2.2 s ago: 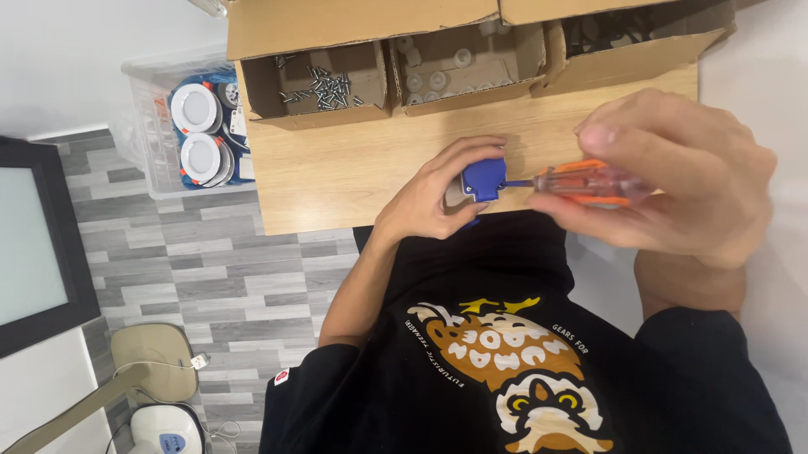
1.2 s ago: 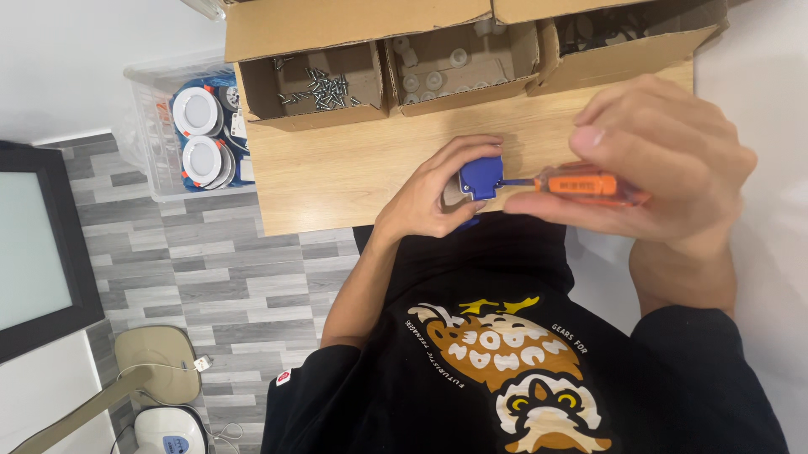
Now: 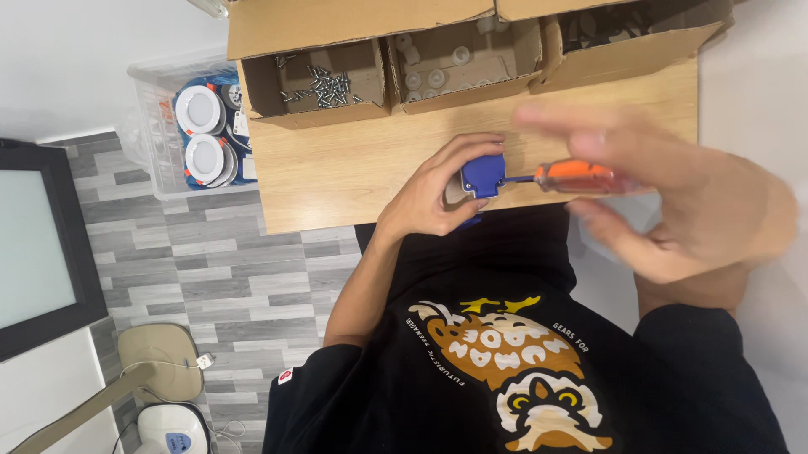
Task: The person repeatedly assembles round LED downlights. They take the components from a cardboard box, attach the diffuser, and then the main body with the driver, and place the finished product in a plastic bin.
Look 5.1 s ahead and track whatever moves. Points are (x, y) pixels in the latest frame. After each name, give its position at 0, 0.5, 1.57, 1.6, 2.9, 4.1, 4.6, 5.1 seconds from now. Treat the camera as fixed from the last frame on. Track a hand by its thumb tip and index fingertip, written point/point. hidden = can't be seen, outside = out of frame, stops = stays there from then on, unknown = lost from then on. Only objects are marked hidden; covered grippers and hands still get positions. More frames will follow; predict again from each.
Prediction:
orange-handled screwdriver: (568, 178) (569, 188) (562, 176) (568, 175) (560, 133) (544, 120) stops
white socket box with blue lid: (481, 177) (480, 178) (482, 181) (483, 182) (488, 179) (511, 165) (494, 161) (490, 157)
left hand: (483, 198)/(502, 151) (482, 200)/(501, 152) (496, 202)/(498, 152) (496, 202)/(498, 153) (490, 209)/(483, 150) (520, 196)/(509, 126) (512, 191)/(488, 119) (497, 188)/(479, 123)
right hand: (588, 207)/(573, 143) (515, 208)/(577, 164) (524, 183)/(598, 123) (532, 184)/(608, 121) (574, 146)/(599, 122) (515, 192)/(525, 140) (502, 193)/(511, 123) (510, 196)/(517, 120)

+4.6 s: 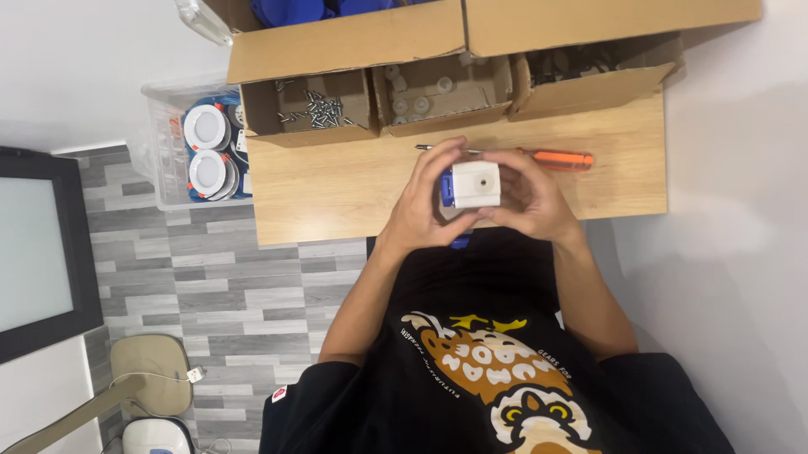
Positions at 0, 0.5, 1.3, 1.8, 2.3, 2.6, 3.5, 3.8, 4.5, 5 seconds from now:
white socket box with blue lid: (471, 185) (465, 182) (470, 189) (472, 186) (468, 178) (471, 185) (472, 191) (473, 191) (470, 194) (216, 218)
left hand: (486, 214)/(462, 148) (471, 211)/(456, 151) (475, 214)/(460, 152) (477, 219)/(465, 163) (474, 204)/(462, 162) (476, 200)/(464, 154) (483, 219)/(456, 147) (480, 218)/(467, 162) (473, 212)/(474, 167) (222, 253)/(186, 196)
right hand: (480, 216)/(488, 151) (485, 218)/(491, 150) (480, 215)/(484, 151) (482, 216)/(485, 158) (494, 214)/(492, 139) (493, 213)/(490, 154) (494, 216)/(487, 161) (498, 217)/(491, 155) (479, 217)/(494, 167) (481, 214)/(469, 181)

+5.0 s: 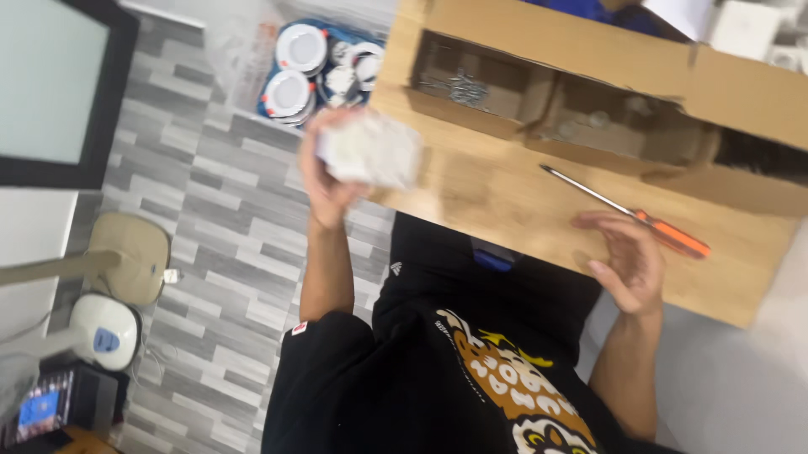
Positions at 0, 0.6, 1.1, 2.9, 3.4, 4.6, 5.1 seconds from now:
white socket box with blue lid: (369, 151) (328, 79) (362, 101) hidden hidden hidden hidden
blue socket with black terminal core: hidden hidden hidden hidden (597, 215) (582, 233) (588, 228)
left hand: (364, 188)/(346, 116) (333, 70)/(318, 70) (378, 109)/(367, 91) unknown
right hand: (592, 261)/(602, 226) (579, 252)/(584, 224) (575, 257)/(580, 223) (755, 206)/(758, 184) (750, 144)/(741, 179) (787, 165)/(784, 151) (673, 227)/(701, 210)

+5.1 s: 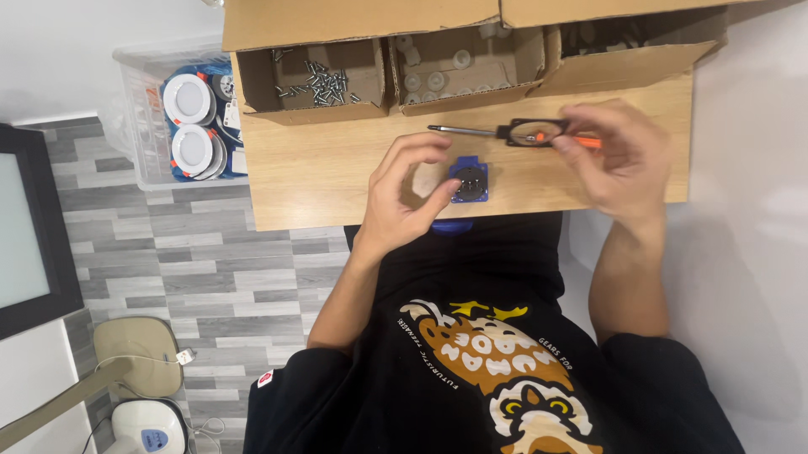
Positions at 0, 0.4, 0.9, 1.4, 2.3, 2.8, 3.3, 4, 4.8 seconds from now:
black square gasket: (533, 132) (497, 143) (483, 168) (475, 170) (472, 172) (471, 172) (474, 174) (474, 179) (470, 182)
left hand: (457, 179)/(444, 160) (470, 177)/(458, 147) (467, 188)/(478, 188) (460, 190)/(469, 191) (459, 193)/(464, 195) (460, 192)/(465, 191) (461, 192)/(465, 187) (470, 211)/(466, 178) (478, 202)/(469, 153)
right hand: (555, 136)/(568, 110) (513, 162)/(530, 130) (492, 191)/(504, 165) (489, 188)/(493, 183) (489, 188)/(489, 186) (484, 183)/(483, 181) (485, 188)/(486, 185) (487, 197)/(485, 196) (486, 200)/(483, 201)

